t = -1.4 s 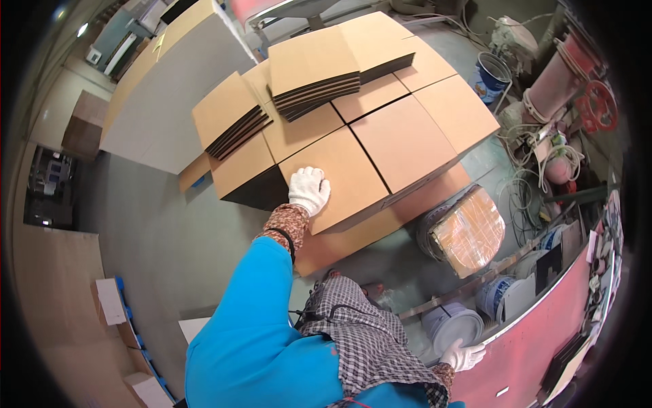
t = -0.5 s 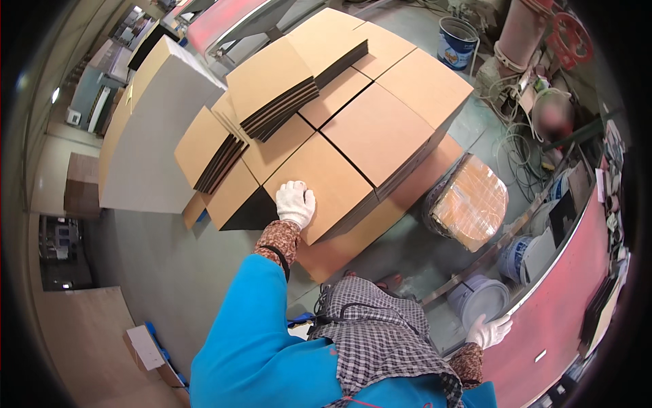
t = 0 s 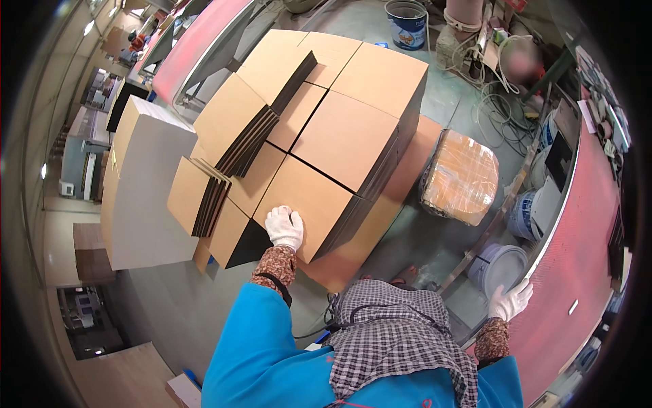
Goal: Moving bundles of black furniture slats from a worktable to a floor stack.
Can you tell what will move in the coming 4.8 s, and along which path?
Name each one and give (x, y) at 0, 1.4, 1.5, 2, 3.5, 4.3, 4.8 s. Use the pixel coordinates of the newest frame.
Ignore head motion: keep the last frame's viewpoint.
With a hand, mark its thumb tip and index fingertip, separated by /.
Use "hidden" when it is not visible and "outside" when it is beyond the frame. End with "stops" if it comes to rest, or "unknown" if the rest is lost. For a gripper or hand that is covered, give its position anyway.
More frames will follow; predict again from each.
left hand: (295, 213)/(290, 214) (293, 212)/(288, 213) (293, 212)/(288, 214) (293, 213)/(288, 213) (282, 211)/(276, 211) (273, 202)/(270, 203) (245, 182)/(246, 172)

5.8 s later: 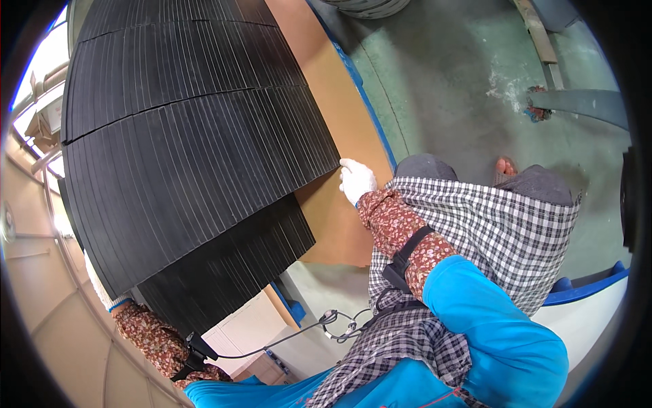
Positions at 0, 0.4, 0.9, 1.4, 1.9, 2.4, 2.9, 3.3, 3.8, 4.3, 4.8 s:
left hand: (96, 253)/(93, 241) (96, 257)/(93, 247) (97, 261)/(96, 250) (98, 267)/(99, 250) (97, 257)/(94, 246) (90, 265)/(90, 244) (95, 255)/(88, 239) stops
right hand: (343, 170)/(339, 165) (344, 170)/(341, 164) (344, 169)/(342, 163) (343, 169)/(343, 164) (341, 167)/(342, 164) (338, 169)/(340, 165) (337, 170)/(337, 164) (334, 170)/(337, 167) (334, 171)/(333, 166) (331, 173)/(332, 166) (329, 171)/(334, 169)

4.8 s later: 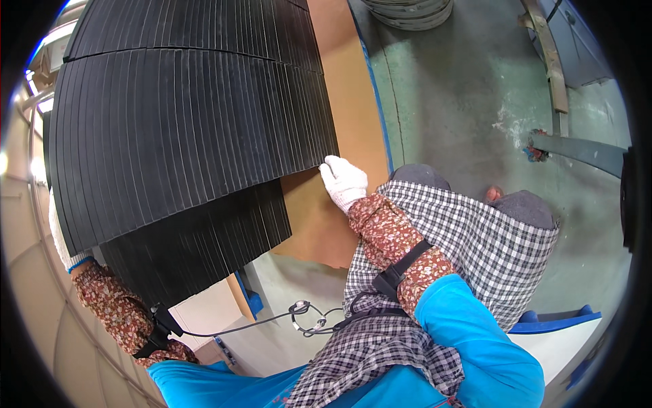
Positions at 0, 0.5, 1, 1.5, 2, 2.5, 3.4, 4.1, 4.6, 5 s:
right hand: (323, 165)/(328, 164) (322, 167)/(322, 160) (318, 169)/(321, 160) (317, 169)/(316, 161) (313, 170)/(315, 160) (311, 170)/(311, 161) (306, 172)/(311, 163) (301, 176)/(300, 167) (298, 175)/(298, 165) (298, 176)/(295, 166)

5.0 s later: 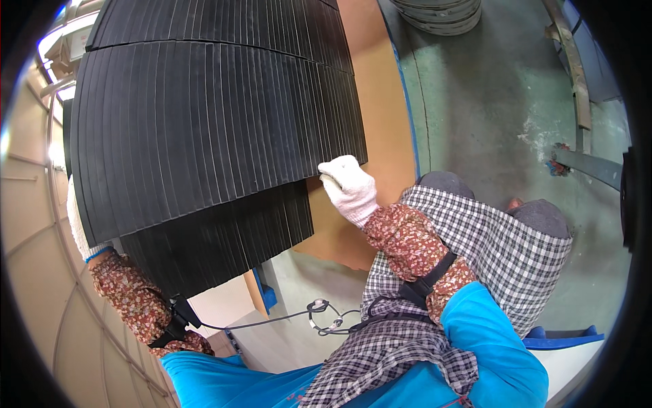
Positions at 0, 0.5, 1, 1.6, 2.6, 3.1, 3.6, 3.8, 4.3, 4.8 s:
left hand: (84, 187)/(81, 172) (87, 186)/(81, 171) (88, 187)/(82, 171) (88, 184)/(80, 168) (93, 176)/(83, 157) (91, 174)/(84, 156) (93, 176)/(81, 158) (92, 175)/(81, 156) (84, 173)/(78, 157) (71, 166)/(78, 155)
right hand: (326, 177)/(324, 167) (321, 179)/(323, 167) (317, 180)/(315, 168) (312, 178)/(310, 168) (301, 181)/(297, 170) (293, 183)/(296, 171) (289, 183)/(286, 171) (283, 184)/(284, 171) (280, 184)/(275, 172) (270, 187)/(271, 173)

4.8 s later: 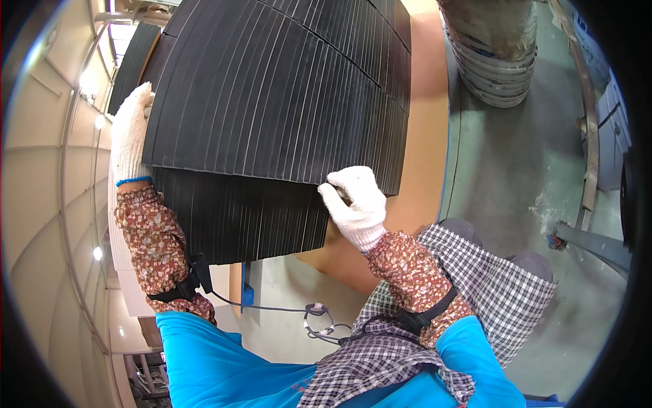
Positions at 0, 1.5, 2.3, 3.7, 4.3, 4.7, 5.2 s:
left hand: (144, 91)/(150, 86) (151, 93)/(151, 82) (150, 94)/(152, 80) (154, 92)/(154, 81) stops
right hand: (325, 189)/(331, 178) (309, 187)/(315, 174) (294, 186)/(301, 173) (284, 181)/(281, 166) (269, 182)/(277, 168) (266, 179)/(268, 162) (249, 178)/(260, 162)

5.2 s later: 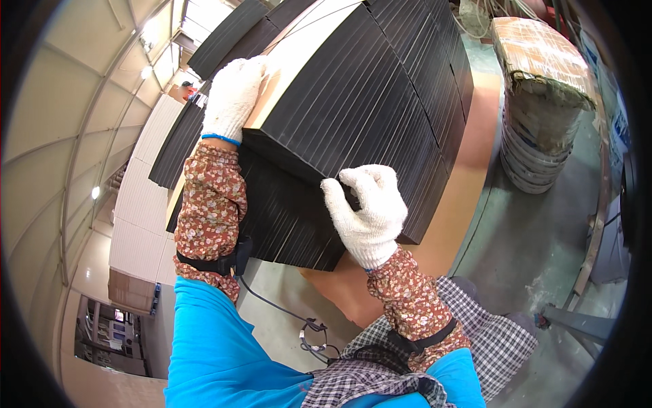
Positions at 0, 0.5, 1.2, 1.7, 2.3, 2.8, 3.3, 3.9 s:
left hand: (255, 75)/(261, 61) (259, 73)/(263, 66) (260, 75)/(264, 68) (261, 75)/(265, 67) (267, 65)/(263, 72) (269, 67)/(266, 74) (275, 63)/(267, 73) (260, 77)/(260, 68)
right hand: (331, 185)/(346, 176) (331, 183)/(337, 167) (322, 174)/(329, 158) (310, 167)/(326, 156) (304, 163)/(316, 145) (297, 155)/(308, 135) (287, 146)/(305, 131) (311, 197)/(308, 166)

